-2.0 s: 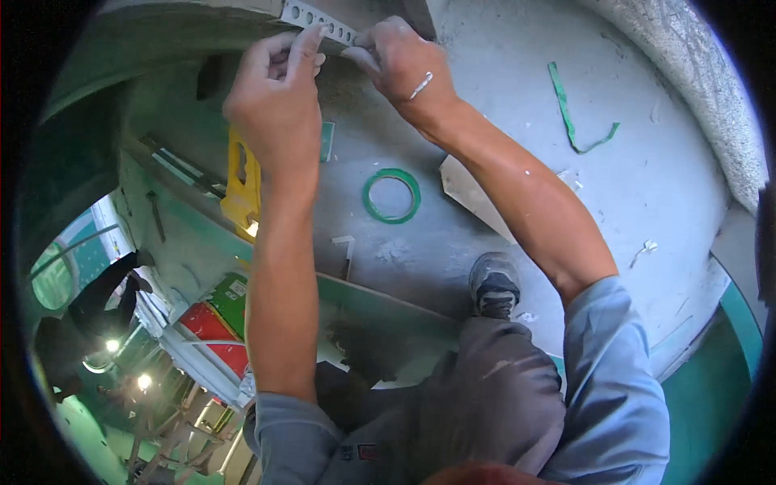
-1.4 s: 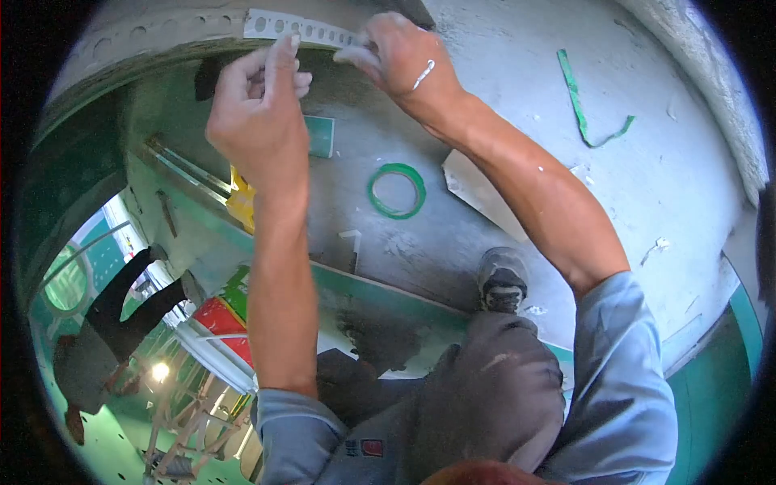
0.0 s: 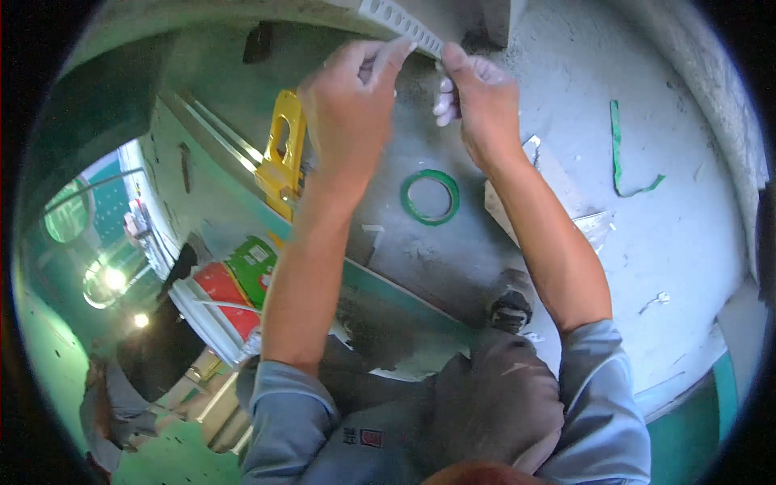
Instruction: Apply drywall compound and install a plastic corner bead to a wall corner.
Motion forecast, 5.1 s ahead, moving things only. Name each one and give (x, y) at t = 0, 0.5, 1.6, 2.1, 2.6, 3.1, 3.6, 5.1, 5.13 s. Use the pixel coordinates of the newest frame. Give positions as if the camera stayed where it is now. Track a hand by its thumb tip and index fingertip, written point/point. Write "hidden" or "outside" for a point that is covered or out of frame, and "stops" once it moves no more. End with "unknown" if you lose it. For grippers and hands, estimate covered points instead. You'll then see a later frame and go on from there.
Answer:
wide flat plastering trowel with wooden handle: (524, 194) (524, 194) (547, 197) (516, 196) (430, 244) (436, 300) outside hidden hidden
putty knife: (590, 227) (590, 227) (616, 204) (689, 240) (636, 173) (633, 164) hidden (76, 274) (87, 275)
left hand: (403, 48)/(387, 52) (383, 100)/(370, 100) (502, 204)/(503, 198) (432, 217)/(440, 173) (319, 257)/(354, 182) (322, 322)/(340, 229) (325, 397)/(314, 342) (128, 407)/(137, 378) (135, 411)/(146, 379)
right hand: (450, 48)/(444, 73) (489, 16)/(508, 54) (607, 238)/(619, 213) (672, 300)/(668, 269) (660, 307)/(651, 284) (610, 324)/(620, 273) outside/(314, 445) unknown

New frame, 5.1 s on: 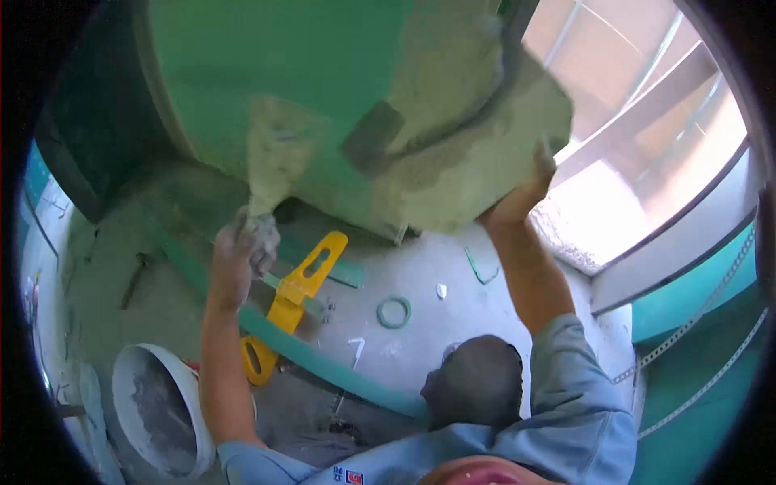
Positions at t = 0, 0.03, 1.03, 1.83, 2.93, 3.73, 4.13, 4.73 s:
wide flat plastering trowel with wooden handle: (467, 139) (474, 134) (456, 186) (386, 218) (415, 185) (464, 129) (464, 87) (412, 181)
putty knife: (276, 170) (294, 177) (298, 172) (326, 227) (192, 321) (185, 291) (182, 297) (178, 307)
left hand: (248, 212)/(267, 219) (259, 216)/(275, 224) (283, 220)/(296, 229) (296, 269)/(300, 235) (177, 352)/(169, 338) (230, 310)/(222, 294) (331, 269)/(331, 251) (173, 343)/(169, 336)
right hand: (542, 145)/(502, 115) (547, 142)/(507, 111) (473, 198)/(452, 178) (443, 181)/(394, 178) (478, 136)/(452, 133) (518, 167)/(479, 140) (535, 109)/(465, 72) (451, 200)/(428, 172)

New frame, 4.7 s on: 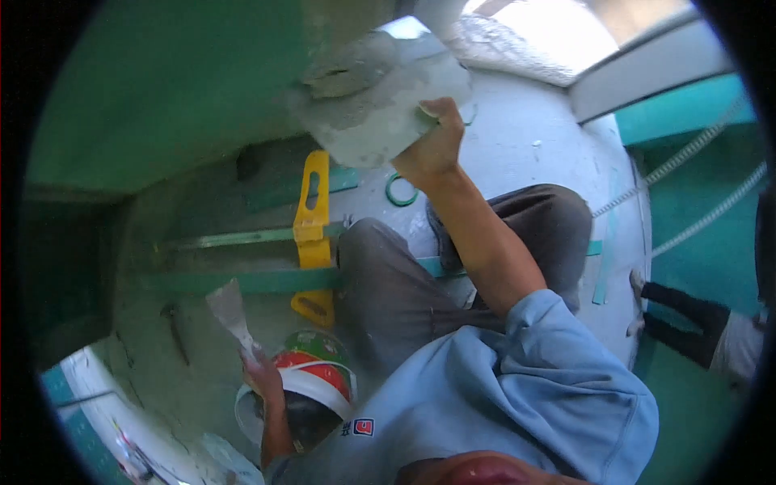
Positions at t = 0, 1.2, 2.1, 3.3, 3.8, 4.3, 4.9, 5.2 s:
wide flat plastering trowel with wooden handle: (378, 97) (360, 121) hidden outside (388, 158) (362, 125) (385, 87) (414, 44)
putty knife: (235, 321) (234, 355) (241, 314) (218, 157) (245, 188) (243, 237) (259, 202) (276, 170)
left hand: (255, 352)/(247, 348) (256, 376)/(240, 378) (261, 348)/(248, 344) (240, 203)/(263, 202) (280, 205)/(293, 200) (284, 248)/(296, 236) (288, 219)/(294, 219) (291, 206)/(298, 202)
right hand: (429, 102)/(389, 78) (369, 111)/(358, 109) unknown

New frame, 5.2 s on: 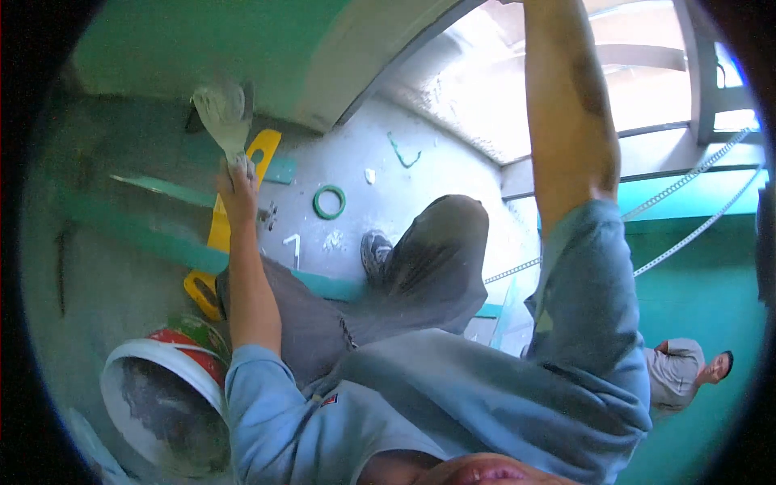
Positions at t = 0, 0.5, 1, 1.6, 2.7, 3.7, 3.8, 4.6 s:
wide flat plastering trowel with wooden handle: (417, 61) (594, 5) outside (383, 10) (393, 143) (358, 145) (364, 141) (451, 107)
putty knife: (228, 127) (303, 84) (250, 86) (216, 123) (273, 129) (310, 160) (309, 160) (338, 143)
left hand: (224, 170)/(230, 171) (288, 125)/(296, 134) (251, 122)/(256, 145) (225, 152)/(234, 163) (294, 163)/(293, 168) (308, 181)/(299, 169) (311, 182)/(302, 170) (297, 163)/(302, 146)
right hand: outside (612, 35)/(583, 0) outside (384, 24)/(394, 1) (407, 172)/(382, 164) (393, 137)/(360, 135) (397, 134)/(364, 128) (491, 122)/(460, 94)

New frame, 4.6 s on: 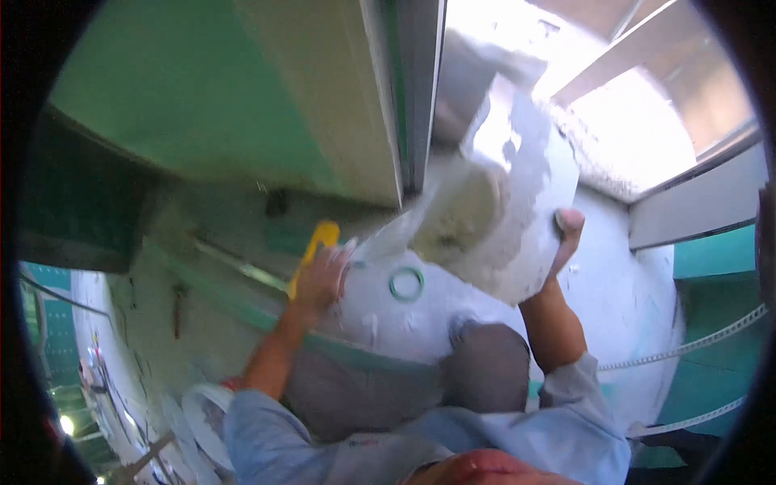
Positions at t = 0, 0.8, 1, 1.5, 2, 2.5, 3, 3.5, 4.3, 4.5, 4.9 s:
wide flat plastering trowel with wooden handle: (503, 194) hidden hidden hidden hidden (314, 76) (450, 104) (540, 65) (416, 213) (402, 202) (372, 245)
putty knife: (394, 236) hidden hidden hidden hidden hidden hidden (385, 217) (306, 277) (270, 251) (297, 245)

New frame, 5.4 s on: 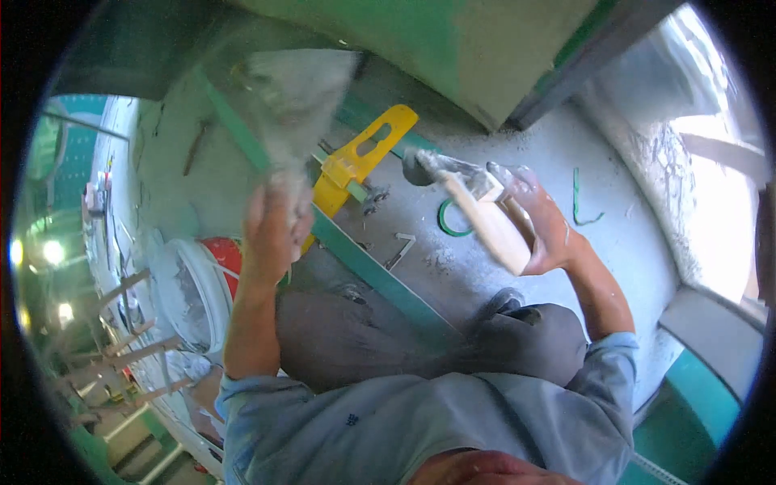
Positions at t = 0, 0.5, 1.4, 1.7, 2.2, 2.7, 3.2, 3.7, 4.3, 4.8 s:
wide flat plastering trowel with wooden handle: (475, 209) (513, 192) (490, 138) (500, 106) (654, 74) (718, 182) (620, 118) hidden (588, 153) (617, 147)
putty knife: (295, 115) (205, 131) (217, 119) (217, 119) (254, 80) (474, 137) (318, 126) (235, 127) (294, 107) (461, 117)
left hand: (275, 182)/(294, 186) (224, 181)/(238, 182) (235, 173)/(251, 185) (236, 184)/(248, 176) (257, 164)/(284, 161) (418, 212)/(436, 199) (322, 204)/(344, 206) (266, 191)/(292, 196) (324, 173)/(343, 184) (418, 181)/(421, 142)
right hand: (502, 266)/(492, 179) (529, 206)/(506, 189) (491, 133)/(485, 132) (504, 103)/(492, 112) (737, 145)/(660, 12) (617, 252)/(676, 225) (614, 166)/(674, 95) unknown

